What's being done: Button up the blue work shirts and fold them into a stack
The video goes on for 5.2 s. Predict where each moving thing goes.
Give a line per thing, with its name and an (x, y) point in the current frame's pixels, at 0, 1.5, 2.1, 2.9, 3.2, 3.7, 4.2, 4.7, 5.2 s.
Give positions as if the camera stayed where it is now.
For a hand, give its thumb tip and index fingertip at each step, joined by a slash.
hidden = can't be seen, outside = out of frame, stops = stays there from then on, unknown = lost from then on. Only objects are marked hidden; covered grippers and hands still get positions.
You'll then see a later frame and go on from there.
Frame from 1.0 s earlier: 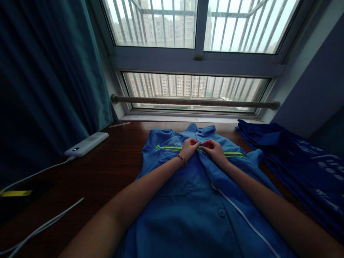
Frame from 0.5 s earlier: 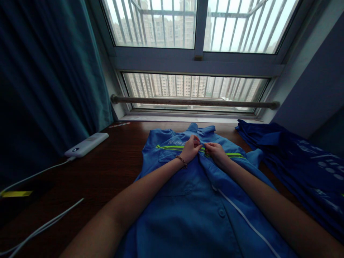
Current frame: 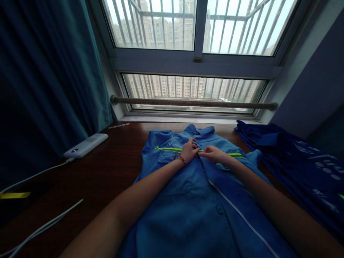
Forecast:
left hand: (200, 149)/(198, 144) (197, 162)/(196, 161) (200, 157)/(198, 155) (198, 155)/(193, 152) (199, 155)/(193, 150) (200, 156)/(196, 150) (201, 158)/(197, 151) (197, 162)/(196, 152) (197, 162)/(198, 154)
right hand: (198, 155)/(204, 155) (203, 160)/(199, 158) (203, 156)/(199, 155) (197, 159)/(202, 158) (199, 155)/(203, 157) (200, 154)/(205, 160) (198, 158)/(203, 159) (198, 156)/(202, 162) (195, 162)/(201, 165)

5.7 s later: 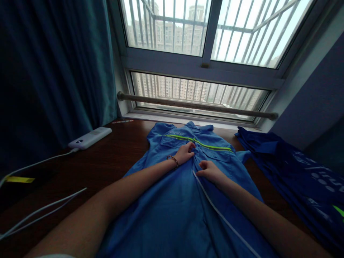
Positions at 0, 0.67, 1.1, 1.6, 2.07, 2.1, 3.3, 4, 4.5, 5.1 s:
light blue work shirt with neon stripe: (188, 181) (188, 170) (189, 172) (189, 176) (189, 176) (189, 176) (189, 174) stops
left hand: (192, 154)/(196, 148) (193, 143)/(194, 139) (197, 163)/(195, 161) (201, 166)/(198, 163) (200, 164)/(198, 164) (200, 164)/(198, 163) (198, 162)/(195, 159) (198, 156)/(194, 158) (194, 156)/(191, 153) (194, 155)/(191, 151)
right hand: (197, 174)/(200, 171) (202, 159)/(202, 151) (209, 155)/(209, 151) (217, 150)/(213, 144) (204, 159)/(202, 158) (204, 159)/(202, 157) (200, 156)/(198, 156) (198, 158)/(197, 156) (195, 159)/(195, 156) (195, 159)/(195, 155)

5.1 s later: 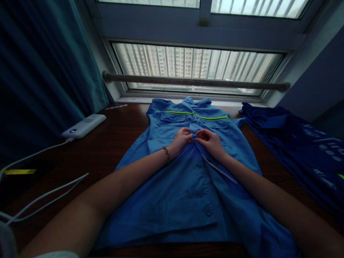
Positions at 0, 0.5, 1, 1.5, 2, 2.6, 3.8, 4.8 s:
light blue work shirt with neon stripe: (189, 153) (189, 153) (189, 153) (189, 153) (189, 153) (189, 146) (189, 142) (189, 141)
left hand: (194, 136)/(191, 131) (196, 134)/(191, 130) (198, 136)/(192, 130) (197, 134)/(192, 130) (196, 133)/(192, 131) (190, 127)/(190, 127) (188, 148)/(192, 147) (193, 146)/(192, 142)
right hand: (196, 139)/(196, 136) (197, 138)/(197, 135) (198, 139)/(199, 135) (199, 139)/(204, 135) (197, 138)/(201, 136) (197, 148)/(202, 147) (194, 152)/(194, 146) (198, 141)/(199, 138)

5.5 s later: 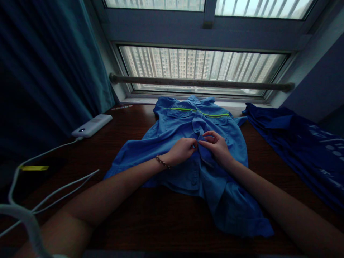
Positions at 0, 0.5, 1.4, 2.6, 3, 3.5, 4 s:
left hand: (195, 148)/(197, 150) (196, 148)/(196, 146) (199, 144)/(197, 142) (198, 141)/(195, 143) (199, 144)/(196, 141) (197, 146)/(198, 138) (187, 137)/(187, 130)
right hand: (201, 142)/(203, 136) (202, 147)/(199, 144) (203, 142)/(202, 138) (198, 144)/(204, 140) stops

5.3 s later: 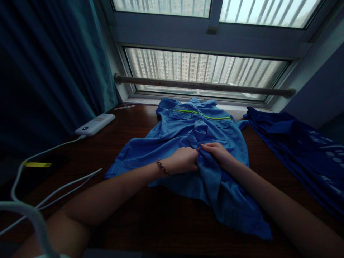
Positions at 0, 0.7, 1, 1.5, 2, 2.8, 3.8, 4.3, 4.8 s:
left hand: (196, 167)/(195, 166) (198, 155)/(200, 152) (199, 150)/(200, 147) (201, 144)/(200, 141) (201, 146)/(200, 142) (197, 147)/(196, 146) (198, 152)/(193, 151) (200, 150)/(197, 145) (200, 152)/(194, 151)
right hand: (200, 146)/(199, 150) (199, 149)/(200, 151) (201, 147)/(201, 147) (209, 139)/(208, 139) (207, 143)/(205, 142) (200, 150)/(201, 147) (204, 148)/(202, 151) stops

